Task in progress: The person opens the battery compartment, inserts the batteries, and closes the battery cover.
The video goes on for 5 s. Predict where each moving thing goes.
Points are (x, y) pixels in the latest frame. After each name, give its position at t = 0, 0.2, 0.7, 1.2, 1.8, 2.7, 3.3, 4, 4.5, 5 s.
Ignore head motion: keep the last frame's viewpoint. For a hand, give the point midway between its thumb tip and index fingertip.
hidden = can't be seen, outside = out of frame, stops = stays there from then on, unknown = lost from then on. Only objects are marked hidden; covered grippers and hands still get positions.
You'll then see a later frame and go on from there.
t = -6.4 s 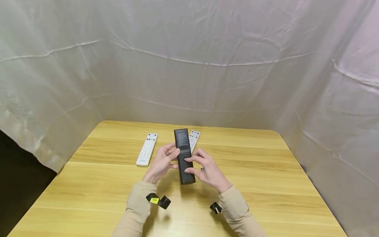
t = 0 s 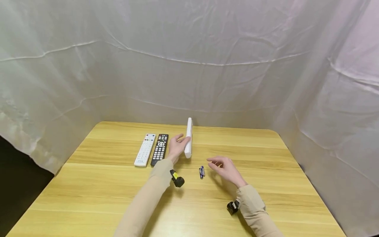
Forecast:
white remote control: (189, 138) (188, 137) (183, 145) (182, 149) (185, 153) (187, 153) stops
white battery cover: hidden hidden (189, 156) (188, 161) (189, 165) stops
left hand: (187, 136) (186, 135) (182, 142) (181, 148) (181, 147) (185, 148) stops
right hand: (209, 163) (207, 162) (204, 160) (200, 160) (197, 161) (190, 162) stops

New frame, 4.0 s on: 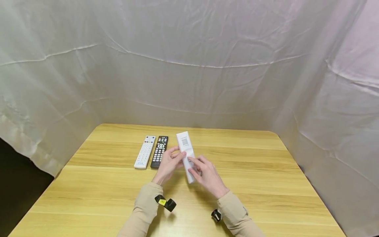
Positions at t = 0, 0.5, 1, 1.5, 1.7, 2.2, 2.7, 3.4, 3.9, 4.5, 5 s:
white battery cover: (190, 167) (190, 167) (190, 167) (191, 168) (192, 168) (192, 168) (192, 169) (194, 167) (196, 168) (207, 164) (218, 164)
right hand: (190, 165) (190, 165) (190, 167) (191, 169) (191, 169) (191, 170) (192, 171) (193, 169) (194, 165) (205, 160) (216, 158)

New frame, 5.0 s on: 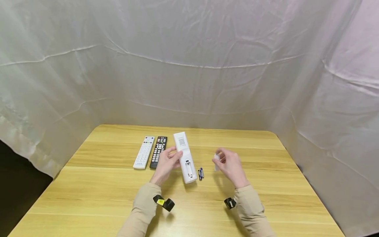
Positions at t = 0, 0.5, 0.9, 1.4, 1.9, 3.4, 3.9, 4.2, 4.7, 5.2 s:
white battery cover: (217, 163) (223, 167) (230, 170) (233, 173) stops
right hand: (215, 157) (221, 161) (229, 164) (232, 167) (232, 170) (229, 165) (205, 169) (202, 170) stops

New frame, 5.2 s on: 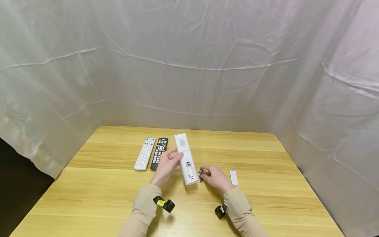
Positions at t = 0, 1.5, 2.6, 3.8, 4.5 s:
blue battery: (203, 173) (205, 174) (205, 166) (201, 158) (191, 164)
right hand: (202, 172) (206, 178) (205, 167) (201, 158) (191, 165)

